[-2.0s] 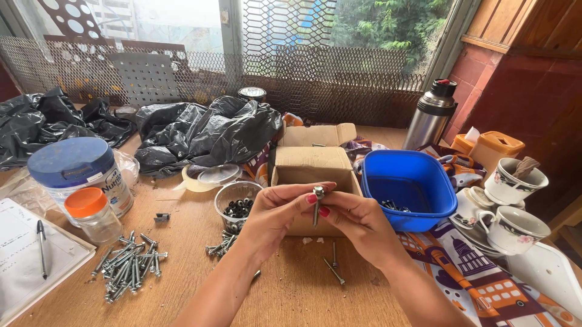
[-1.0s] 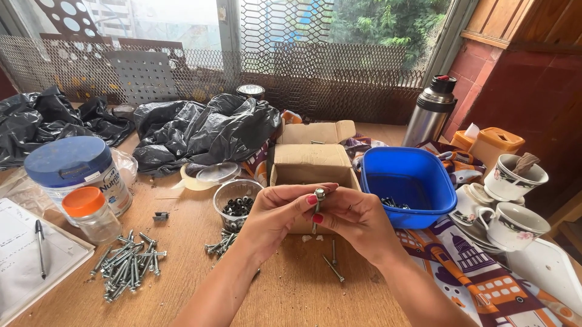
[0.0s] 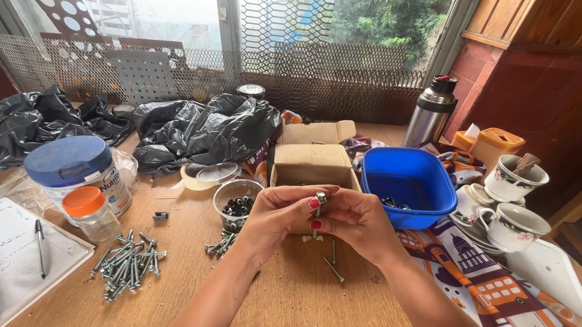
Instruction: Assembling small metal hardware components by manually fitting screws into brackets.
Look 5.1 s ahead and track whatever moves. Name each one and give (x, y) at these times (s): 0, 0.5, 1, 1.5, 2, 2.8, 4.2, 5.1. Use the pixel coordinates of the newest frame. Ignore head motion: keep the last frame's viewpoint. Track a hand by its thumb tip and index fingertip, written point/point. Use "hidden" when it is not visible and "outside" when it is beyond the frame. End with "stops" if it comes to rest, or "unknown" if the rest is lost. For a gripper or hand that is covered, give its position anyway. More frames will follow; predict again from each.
silver hex-head screw with washer: (319, 207) (366, 170) (387, 197) hidden hidden hidden hidden hidden
silver hex-head screw: (334, 269) (334, 269) (332, 244) (331, 220) (329, 197) (356, 182) (343, 194) (347, 201)
small black rubber washer: hidden hidden hidden hidden hidden hidden (313, 186) (319, 205)
left hand: (320, 203)/(326, 189) (330, 211)/(333, 196) (329, 282)/(333, 288) (332, 220)/(336, 193) (320, 201)/(329, 192) (240, 213)/(246, 212) (314, 197)/(311, 185) (322, 217)/(324, 198)
right hand: (312, 224)/(313, 211) (372, 177)/(369, 168) (395, 188)/(386, 191) (348, 213)/(345, 208) (333, 202)/(328, 192) (383, 188)/(388, 177) (366, 208)/(375, 202) (374, 205)/(373, 190)

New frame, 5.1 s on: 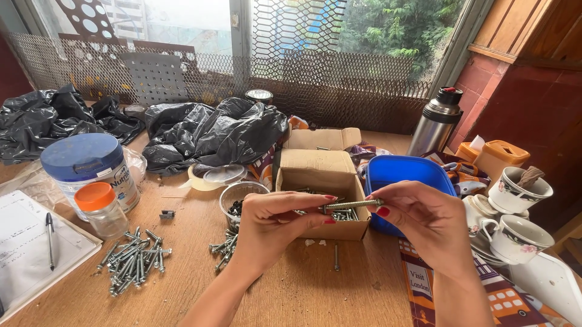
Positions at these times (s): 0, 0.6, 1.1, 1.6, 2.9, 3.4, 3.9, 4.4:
silver hex-head screw: (352, 205) (345, 204) (343, 205) (345, 202) (344, 206) (342, 199) (344, 206) (340, 200)
left hand: (327, 220)/(330, 201) (328, 217)/(327, 198) (328, 217)/(329, 198) (324, 214)/(327, 196) (329, 217)/(330, 197) (322, 212)/(322, 192) (328, 216)/(329, 197) (323, 211)/(322, 191)
right hand: (378, 210)/(377, 196) (374, 200)/(357, 190) (369, 201)/(363, 216) (361, 210)/(361, 197) (366, 189)/(365, 231) (358, 205)/(355, 188) (364, 188)/(367, 234) (356, 207)/(352, 191)

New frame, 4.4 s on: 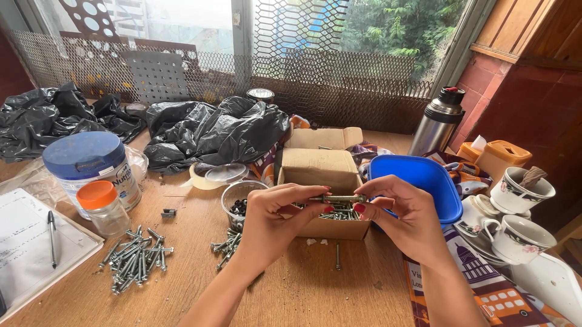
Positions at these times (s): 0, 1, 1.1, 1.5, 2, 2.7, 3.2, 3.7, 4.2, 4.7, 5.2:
small black rubber washer: (326, 199) (327, 199) (328, 200) (333, 207) (328, 201) (328, 200) (333, 206) (328, 201) (335, 207) (330, 203) (337, 210)
left hand: (326, 209)/(326, 189) (327, 209)/(330, 193) (329, 211)/(330, 194) (334, 218)/(337, 200) (329, 211)/(330, 193) (328, 209)/(330, 193) (333, 215)/(336, 199) (329, 210)/(329, 194) (334, 217)/(338, 200) (330, 213)/(333, 196) (337, 219)/(341, 203)
right hand: (359, 206)/(356, 190) (357, 209)/(357, 195) (361, 205)/(356, 200) (368, 196)/(367, 234) (359, 212)/(358, 199) (354, 212)/(357, 189) (366, 200)/(361, 219) (357, 212)/(356, 192) (365, 199)/(363, 227) (355, 211)/(359, 200) (365, 198)/(367, 234)

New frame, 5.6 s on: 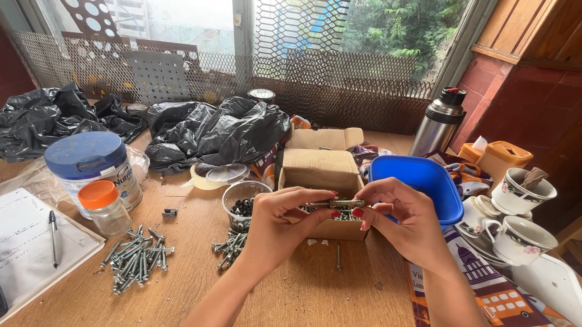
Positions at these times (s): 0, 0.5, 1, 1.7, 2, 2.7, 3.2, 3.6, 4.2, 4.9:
small black rubber washer: (332, 203) (338, 211) (334, 205) (339, 210) (335, 206) (330, 204) (335, 208) (342, 214) (338, 210) (339, 210)
left hand: (332, 213)/(333, 196) (338, 221)/(341, 203) (334, 216)/(337, 199) (338, 220)/(340, 202) (334, 216)/(337, 198) (331, 215)/(332, 196) (334, 218)/(337, 200) (340, 224)/(345, 207) (335, 219)/(339, 203) (336, 219)/(340, 202)
right hand: (356, 213)/(359, 199) (366, 201)/(365, 232) (356, 213)/(359, 201) (365, 198)/(355, 224) (358, 212)/(357, 202) (358, 208)/(349, 200) (358, 211)/(352, 206) (362, 199)/(369, 237) (355, 212)/(352, 210) (354, 214)/(353, 204)

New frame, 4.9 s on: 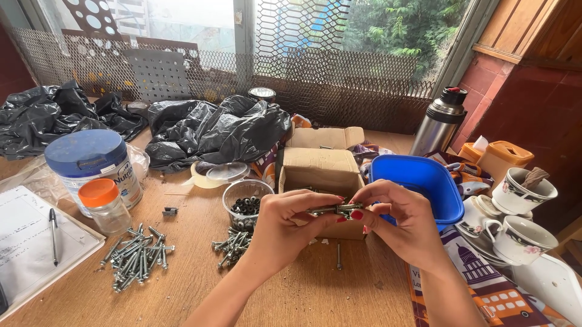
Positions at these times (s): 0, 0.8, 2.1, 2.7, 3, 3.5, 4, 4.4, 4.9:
silver hex-head screw: (336, 210) (335, 210) (341, 217) (332, 193) (332, 200) (337, 203) (335, 203) (339, 203) (332, 202)
small black rubber washer: (340, 209) (341, 210) (347, 218) (331, 197) (333, 198) (338, 202) (337, 199) (339, 201) (333, 196)
left hand: (337, 218)/(341, 201) (338, 219)/(341, 201) (345, 227)/(349, 212) (333, 211)/(336, 188) (329, 205)/(338, 189) (335, 209)/(346, 194) (334, 207)/(344, 193) (334, 211)/(344, 197) (332, 205)/(340, 191)
right hand: (355, 213)/(354, 203) (355, 214)/(355, 203) (360, 199)/(375, 239) (357, 204)/(351, 219) (337, 217)/(319, 207) (331, 228)/(331, 218) (336, 216)/(323, 209) (331, 224)/(329, 206) (335, 216)/(321, 208)

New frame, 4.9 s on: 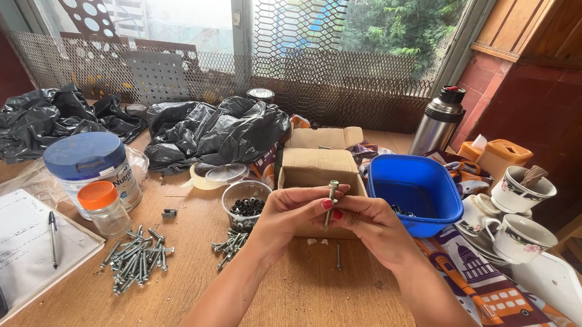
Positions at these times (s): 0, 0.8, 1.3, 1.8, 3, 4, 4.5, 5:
small black rubber washer: (332, 195) (341, 204) (335, 200) (337, 201) (330, 195) (332, 198) stops
left hand: (330, 205)/(339, 190) (334, 213)/(342, 201) (333, 209)/(342, 192) (330, 209)/(337, 195) (328, 203)/(335, 188) (329, 204)/(339, 189) (335, 209)/(340, 196) (334, 206)/(340, 194)
right hand: (334, 216)/(320, 208) (323, 227)/(320, 200) (334, 219)/(324, 209) (325, 228)/(325, 205) (329, 215)/(313, 203) (332, 215)/(316, 208) (324, 229)/(331, 209) (325, 223)/(321, 214)

